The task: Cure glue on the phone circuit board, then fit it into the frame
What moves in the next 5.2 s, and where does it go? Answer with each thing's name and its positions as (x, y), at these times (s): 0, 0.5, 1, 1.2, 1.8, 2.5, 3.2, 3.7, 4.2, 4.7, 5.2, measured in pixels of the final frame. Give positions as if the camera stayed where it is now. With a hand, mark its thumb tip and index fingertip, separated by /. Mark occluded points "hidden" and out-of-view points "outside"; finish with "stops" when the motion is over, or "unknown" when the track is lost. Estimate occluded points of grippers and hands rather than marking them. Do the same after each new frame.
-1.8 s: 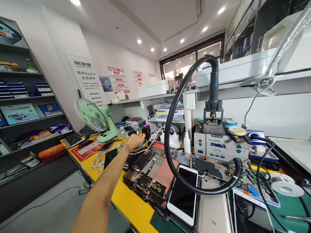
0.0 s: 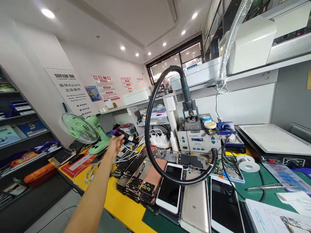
black UV flashlight with purple rim: (125, 136) (153, 147) (246, 187) outside outside outside (310, 176) outside outside outside outside

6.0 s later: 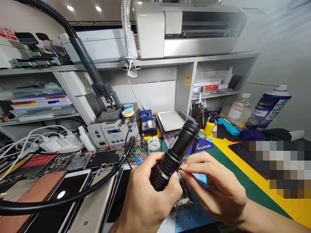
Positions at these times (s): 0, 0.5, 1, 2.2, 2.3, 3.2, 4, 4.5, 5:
black UV flashlight with purple rim: (174, 155) (175, 156) (176, 156) (178, 162) (178, 162) (175, 176) (180, 158) (185, 153) (192, 149)
left hand: (175, 173)/(173, 164) (180, 174)/(176, 170) (184, 174)/(181, 171) (188, 182)/(182, 174) (188, 182)/(182, 170) (171, 159)/(187, 185) (179, 170)/(175, 159) (176, 172)/(172, 155) (181, 171)/(175, 154)
right hand: (186, 174)/(182, 172) (184, 171)/(182, 172) (187, 163)/(186, 167) (180, 170)/(170, 165) (180, 168)/(171, 164) (182, 155)/(185, 178) (179, 160)/(179, 173) (185, 151)/(178, 147) (182, 157)/(186, 162)

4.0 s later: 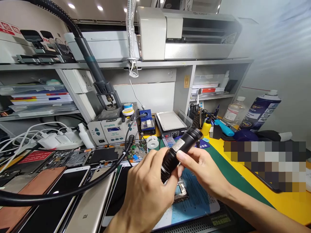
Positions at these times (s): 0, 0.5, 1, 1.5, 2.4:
black UV flashlight with purple rim: (177, 154) (182, 150) (189, 145) (194, 139) (195, 138)
left hand: (176, 165)/(173, 155) (173, 168)/(170, 151) (178, 165)/(173, 150) (170, 159)/(177, 165) (157, 178)/(159, 173)
right hand: (177, 155)/(176, 168) (182, 147)/(176, 144) (180, 153)/(183, 158) (184, 154)/(188, 157) (182, 151)/(189, 155)

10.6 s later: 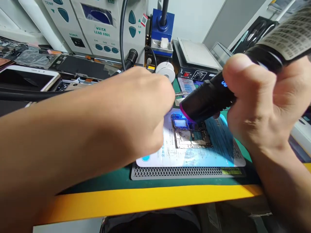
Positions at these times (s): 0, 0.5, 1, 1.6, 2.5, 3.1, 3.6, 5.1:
black UV flashlight with purple rim: (258, 61) (257, 46) (229, 36) hidden hidden hidden outside hidden
right hand: (234, 61)/(249, 88) (220, 51)/(240, 69) (198, 54)/(235, 59) (198, 58)/(231, 67) unknown

